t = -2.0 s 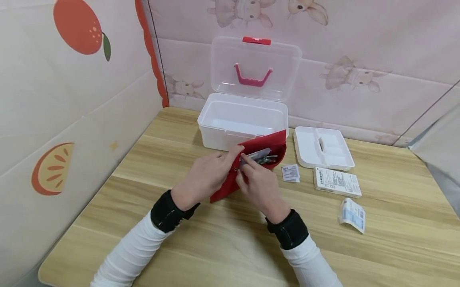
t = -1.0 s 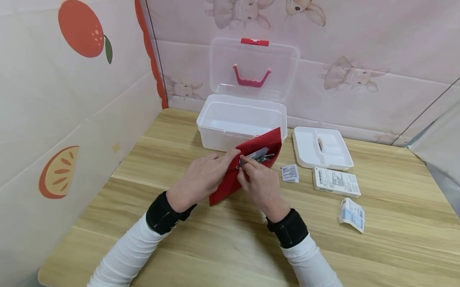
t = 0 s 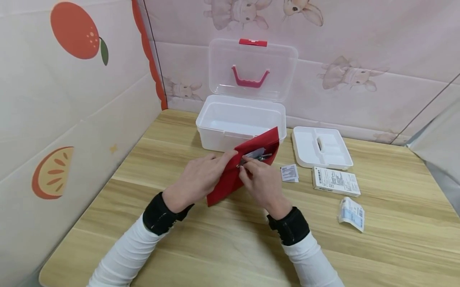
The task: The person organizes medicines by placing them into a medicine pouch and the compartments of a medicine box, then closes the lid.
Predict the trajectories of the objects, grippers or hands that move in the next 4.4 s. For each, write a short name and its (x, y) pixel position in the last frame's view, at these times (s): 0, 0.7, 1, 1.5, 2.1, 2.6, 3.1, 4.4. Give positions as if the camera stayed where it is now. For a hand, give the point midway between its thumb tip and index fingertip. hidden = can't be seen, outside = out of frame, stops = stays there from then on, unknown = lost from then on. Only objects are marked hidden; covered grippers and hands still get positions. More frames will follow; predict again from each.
left hand: (227, 167) (222, 162) (218, 161) (216, 160) (232, 159) (234, 160) (234, 162) (235, 167)
right hand: (238, 166) (241, 165) (246, 163) (246, 165) (245, 165) (244, 165) (243, 166) (252, 161)

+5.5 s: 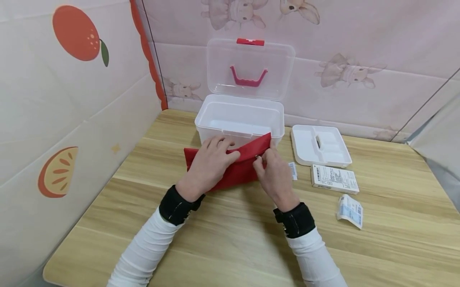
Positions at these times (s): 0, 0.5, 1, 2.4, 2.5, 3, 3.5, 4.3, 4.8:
red zippered pouch: (233, 165) (234, 165) (233, 166) (234, 164) (234, 164) (235, 164) (238, 164) (258, 163) (273, 156)
left hand: (231, 163) (231, 163) (231, 162) (226, 157) (226, 157) (226, 157) (227, 157) (230, 158) (225, 140)
right hand: (258, 160) (261, 158) (263, 159) (275, 152) (275, 152) (277, 148) (282, 148) (302, 147) (329, 144)

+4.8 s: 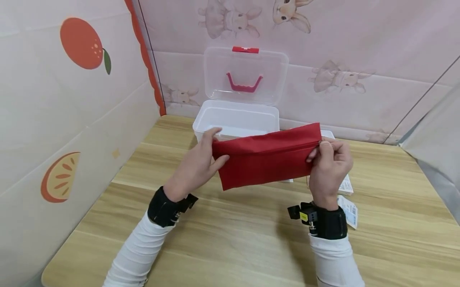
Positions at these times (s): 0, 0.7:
red zippered pouch: (267, 157) (261, 140)
left hand: (221, 143) (219, 127)

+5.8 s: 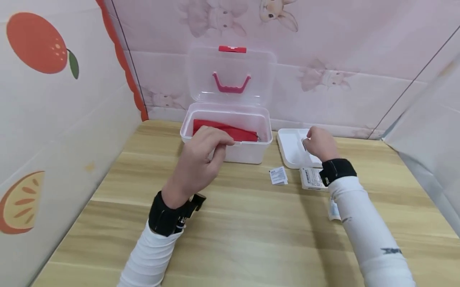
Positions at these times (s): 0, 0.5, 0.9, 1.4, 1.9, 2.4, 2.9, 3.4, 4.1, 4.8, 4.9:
white compartment tray: (303, 147) (302, 148) (314, 135) (302, 168) (272, 193) (243, 202) (243, 205) stops
white medicine carton: (312, 179) (312, 179) (312, 179) (312, 179) (312, 179) (312, 179) (312, 179) (312, 179) (313, 180) (302, 158) (295, 162)
left hand: (226, 143) (215, 145) (216, 144) (223, 150) (226, 153) (224, 154) (225, 154) (228, 156) (232, 159) (243, 162) (251, 164)
right hand: (305, 141) (303, 140) (316, 129) (300, 164) (270, 190) (242, 198) (241, 200) (258, 188) (307, 178) (299, 154) (292, 155)

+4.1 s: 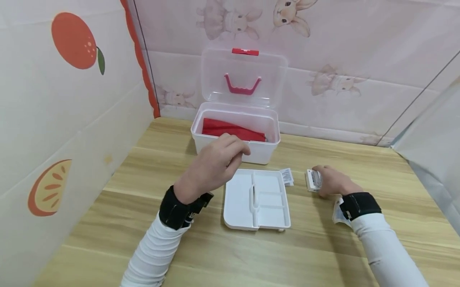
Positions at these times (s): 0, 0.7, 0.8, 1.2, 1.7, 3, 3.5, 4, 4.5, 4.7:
white medicine carton: (321, 180) (310, 157) (304, 159) (267, 174) (245, 170) (244, 193) (242, 194) stops
small white sachet: (287, 176) (287, 176) (287, 176) (287, 176) (287, 176) (287, 176) (287, 176) (286, 176) (297, 164) (285, 164)
left hand: (243, 155) (254, 159) (261, 161) (269, 165) (237, 160) (235, 179) (235, 176) (236, 172) (243, 170) (258, 169)
right hand: (314, 180) (307, 154) (300, 155) (268, 164) (262, 196) (266, 198) (280, 178) (281, 175) (293, 166) (280, 169)

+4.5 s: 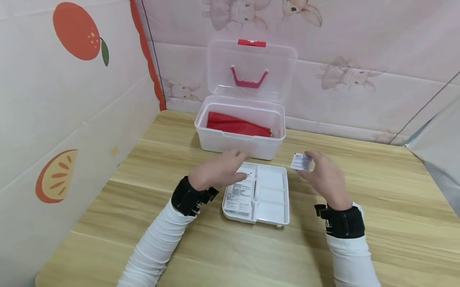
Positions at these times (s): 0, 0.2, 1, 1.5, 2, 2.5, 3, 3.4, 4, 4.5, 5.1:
small white sachet: (301, 162) (287, 162) (274, 179) (273, 200) (270, 210) (270, 215) (270, 211) stops
blue and white medicine packet: (358, 209) (358, 209) (358, 209) (358, 209) (358, 209) (358, 209) (358, 209) (349, 213) (318, 188) (285, 184) (284, 159)
left hand: (246, 166) (260, 166) (269, 175) (268, 191) (267, 201) (265, 208) (267, 201) (270, 199) (272, 184) (279, 178) (279, 168)
right hand: (298, 164) (283, 166) (276, 181) (275, 196) (273, 203) (272, 200) (346, 201) (342, 210) (313, 183) (277, 180) (276, 161)

